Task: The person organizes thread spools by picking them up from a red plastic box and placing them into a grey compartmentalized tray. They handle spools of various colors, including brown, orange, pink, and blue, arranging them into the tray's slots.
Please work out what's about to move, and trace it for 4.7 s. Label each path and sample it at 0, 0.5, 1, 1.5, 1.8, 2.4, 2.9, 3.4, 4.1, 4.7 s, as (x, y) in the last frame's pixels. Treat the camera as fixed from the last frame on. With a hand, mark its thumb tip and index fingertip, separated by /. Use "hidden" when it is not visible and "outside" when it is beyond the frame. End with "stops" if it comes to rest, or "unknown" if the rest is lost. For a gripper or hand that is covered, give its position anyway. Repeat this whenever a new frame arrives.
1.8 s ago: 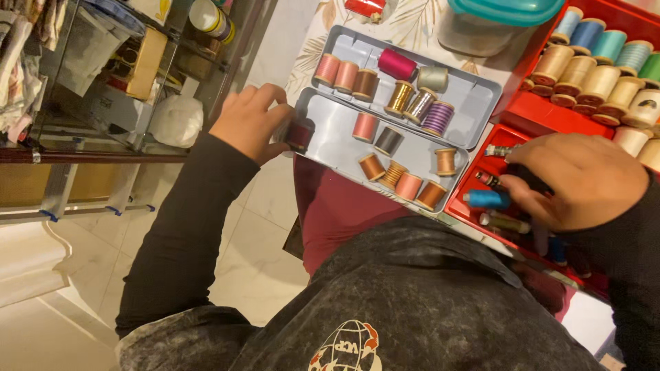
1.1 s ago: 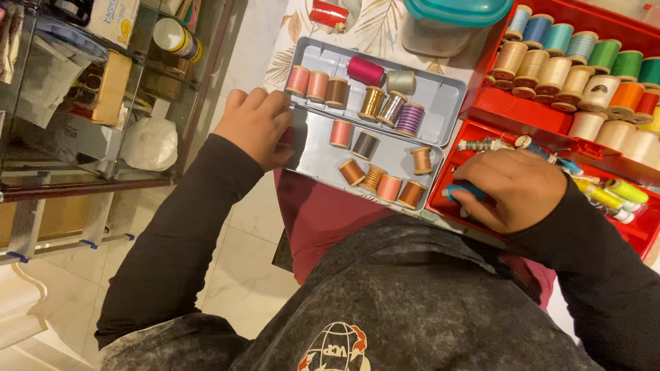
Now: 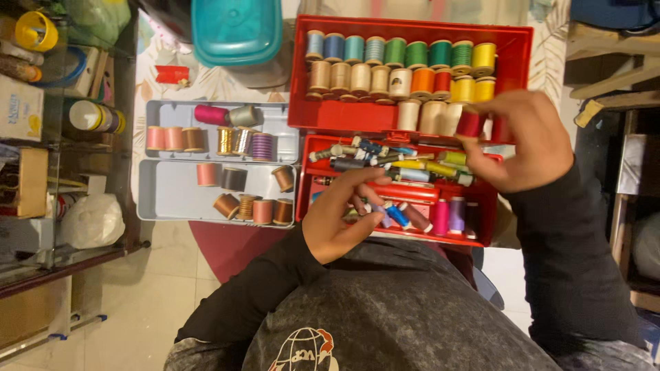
red striped thread spool: (470, 124) (460, 87) stops
peach thread spool: (174, 138) (174, 138) (174, 138) (174, 138) (174, 138) (174, 138) (171, 140) (229, 168) (336, 221) (316, 218)
left hand: (384, 217)/(385, 173) (393, 206)/(403, 193) (307, 222)/(321, 211) (174, 213)/(191, 198) (178, 212)/(178, 202) (213, 224)/(215, 206) (166, 159)/(153, 136) (200, 179)/(182, 157) (326, 236)/(327, 187) (153, 153)/(154, 127)
right hand: (462, 137)/(473, 106) (464, 103)/(463, 75) (439, 127)/(445, 128) (275, 183)/(278, 180) (252, 174)/(260, 174) (265, 216)/(264, 218) (286, 236)/(264, 224) (262, 238)/(250, 225) (337, 234)/(332, 205) (320, 239)/(312, 198)

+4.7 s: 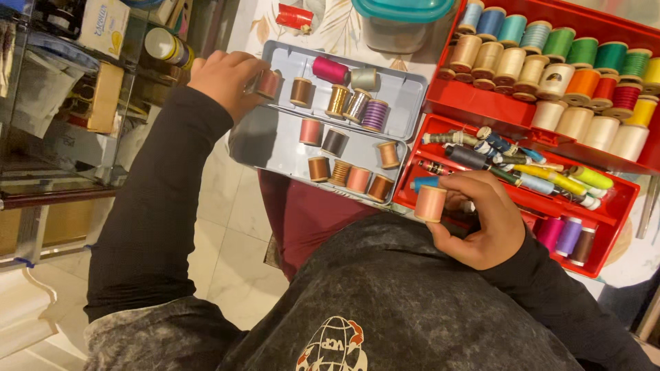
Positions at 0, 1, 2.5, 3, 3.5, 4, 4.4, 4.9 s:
peach thread spool: (430, 203) (556, 234) outside outside (653, 114) outside (659, 109) outside
pink striped thread spool: (268, 83) (587, 107) (634, 117) (636, 113) (631, 109) (648, 106) (651, 100) (651, 100)
left hand: (259, 96)/(266, 69) (588, 131)/(600, 86) (621, 127)/(657, 106) (596, 121)/(651, 99) (575, 111)/(614, 104) (611, 101)/(634, 106) (597, 96)/(630, 90) (556, 157)/(539, 128)
right hand: (435, 227)/(444, 182) (555, 252)/(577, 224) outside outside outside outside (653, 118)/outside (618, 159)/(598, 131)

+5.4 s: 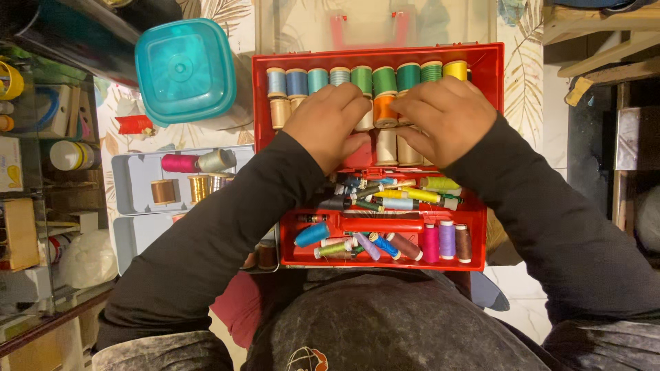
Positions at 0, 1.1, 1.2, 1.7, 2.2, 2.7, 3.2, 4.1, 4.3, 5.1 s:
left hand: (367, 138)/(365, 109) (338, 122)/(347, 109) (335, 126)/(347, 109) (283, 131)/(287, 99) (288, 125)/(298, 106) (376, 129)/(376, 110) (392, 126)/(407, 102) (160, 276)/(169, 274) (170, 268)/(176, 261) (192, 250)/(171, 234)
right hand: (394, 128)/(393, 107) (418, 121)/(414, 107) (423, 123)/(423, 100) (484, 105)/(492, 102) (481, 111)/(488, 99) (466, 107)/(476, 108) (431, 119)/(469, 125) (287, 257)/(287, 252) (280, 246)/(280, 239) (269, 234)/(254, 225)

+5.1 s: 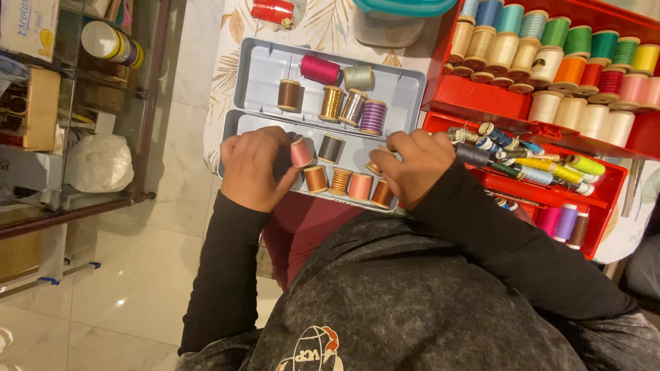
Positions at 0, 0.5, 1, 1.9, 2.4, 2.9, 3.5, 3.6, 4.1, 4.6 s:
rose pink thread spool: (301, 153) (304, 156) (313, 163) (502, 189) (655, 130) (646, 135) stops
tan thread spool: (378, 162) hidden hidden (578, 216) outside outside (613, 122) (621, 121) (619, 126) (619, 126)
left hand: (296, 167)/(288, 142) (310, 170)/(297, 142) (321, 177)/(304, 148) (496, 206)/(507, 167) (628, 142)/outside (629, 122)/(625, 134) (614, 136)/(587, 136) (624, 138)/(604, 132) (390, 127)/(396, 121) (321, 185)/(316, 168)
right hand: (384, 172)/(379, 157) (363, 170)/(357, 152) (358, 180)/(353, 153) (571, 227)/(620, 210) outside outside (652, 145)/(624, 125) outside/(633, 127) outside (387, 218)/(383, 200)

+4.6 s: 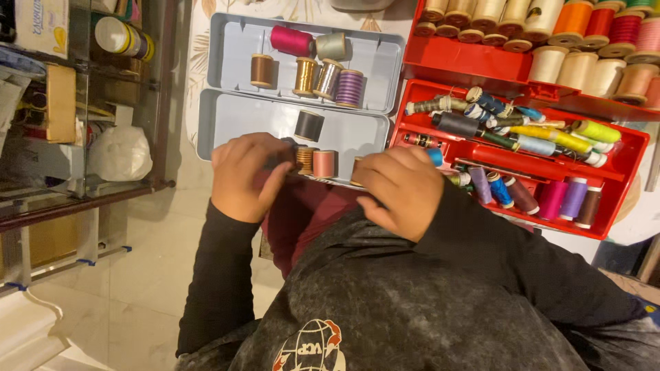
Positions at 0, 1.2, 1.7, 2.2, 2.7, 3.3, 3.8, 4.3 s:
tan thread spool: (634, 82) (634, 82) (643, 76) (603, 89) (606, 80) stops
salmon pink thread spool: (324, 164) outside outside (635, 87) stops
dark brown thread spool: (358, 171) (358, 171) (358, 171) (358, 171) (358, 171) (358, 171) (359, 165) (362, 148)
left hand: (294, 163)/(288, 146) (615, 93)/(657, 62) (637, 71)/(652, 58) (583, 99)/(591, 86) (578, 96)/(574, 99) (263, 103)/(281, 87) (286, 176)/(279, 150) (285, 165)/(280, 133)
right hand: (359, 196)/(355, 177) outside outside (655, 108)/(639, 81) outside/(655, 98) (471, 204)/(458, 190) (358, 207)/(352, 180) (360, 205)/(369, 187)

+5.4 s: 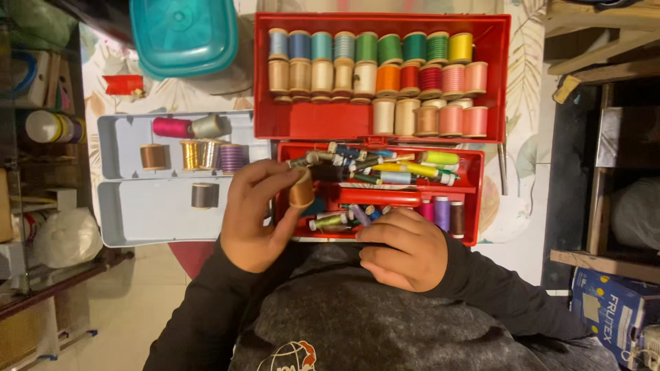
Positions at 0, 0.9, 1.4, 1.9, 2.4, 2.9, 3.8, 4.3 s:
copper brown thread spool: (300, 189) (401, 120) (396, 115) stops
orange-brown striped thread spool: (223, 223) (223, 223) (223, 223) (223, 223) (244, 216) (238, 216) hidden hidden
left hand: (299, 201)/(295, 170) (394, 123)/(405, 108) (208, 155)/(225, 146) (203, 238)/(202, 224) (250, 229)/(241, 203) (251, 230)/(230, 207) (304, 240)/(281, 234) (301, 237)/(288, 224)
right hand: (363, 261)/(365, 257) (389, 251)/(388, 252) (357, 269)/(355, 260) (284, 287)/(280, 285) (307, 302)/(302, 295) (366, 282)/(363, 270) (501, 220)/(477, 205) (428, 217)/(436, 190)

